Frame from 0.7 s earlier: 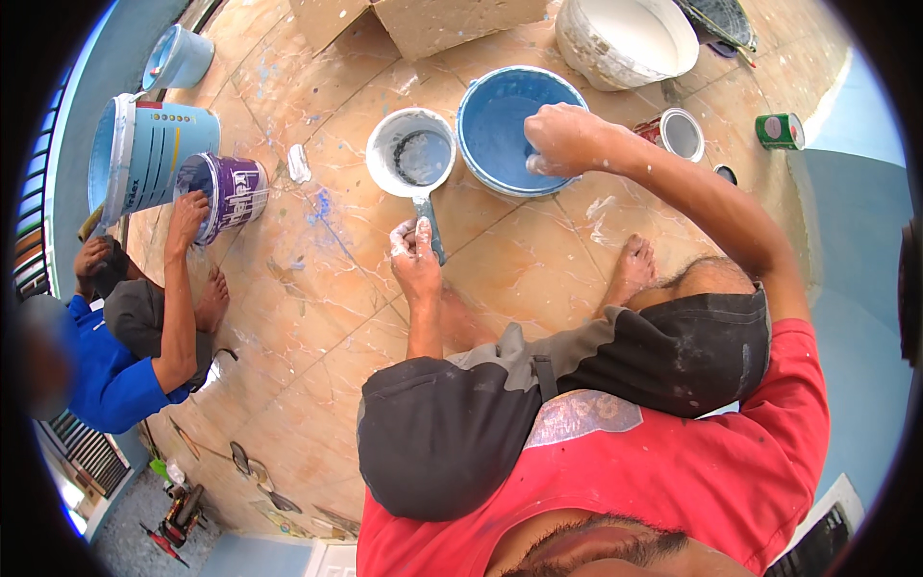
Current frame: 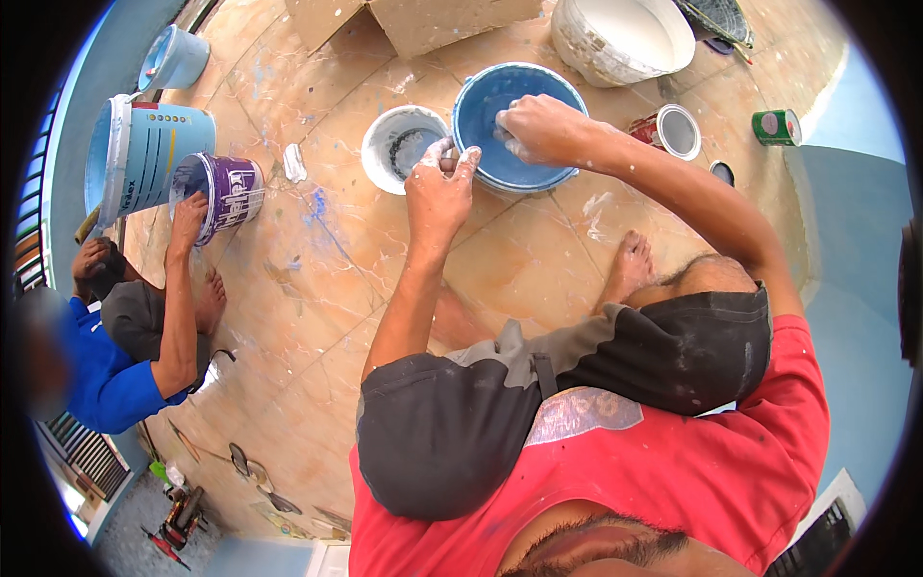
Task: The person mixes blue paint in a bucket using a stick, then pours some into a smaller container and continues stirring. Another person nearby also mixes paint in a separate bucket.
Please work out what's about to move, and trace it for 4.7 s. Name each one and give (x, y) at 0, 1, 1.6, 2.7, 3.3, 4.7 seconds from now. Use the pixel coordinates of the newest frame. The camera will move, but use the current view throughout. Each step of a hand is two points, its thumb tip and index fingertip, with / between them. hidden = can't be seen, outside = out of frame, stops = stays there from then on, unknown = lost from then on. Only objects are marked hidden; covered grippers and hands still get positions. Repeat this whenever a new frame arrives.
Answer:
paintbrush with wooden handle: (502, 134) (502, 123) (515, 142) (533, 115) (581, 114) (699, 163)
left hand: (474, 152)/(449, 145) (472, 153)/(449, 150) (474, 152)/(451, 149) (473, 153)/(449, 148) (469, 156)/(447, 150) (447, 164)/(435, 156)
right hand: (509, 138)/(519, 131) (527, 118)/(526, 112) (521, 130)/(536, 131) (567, 116)/(561, 103) (623, 114)/(620, 95) (714, 202)/(703, 196)

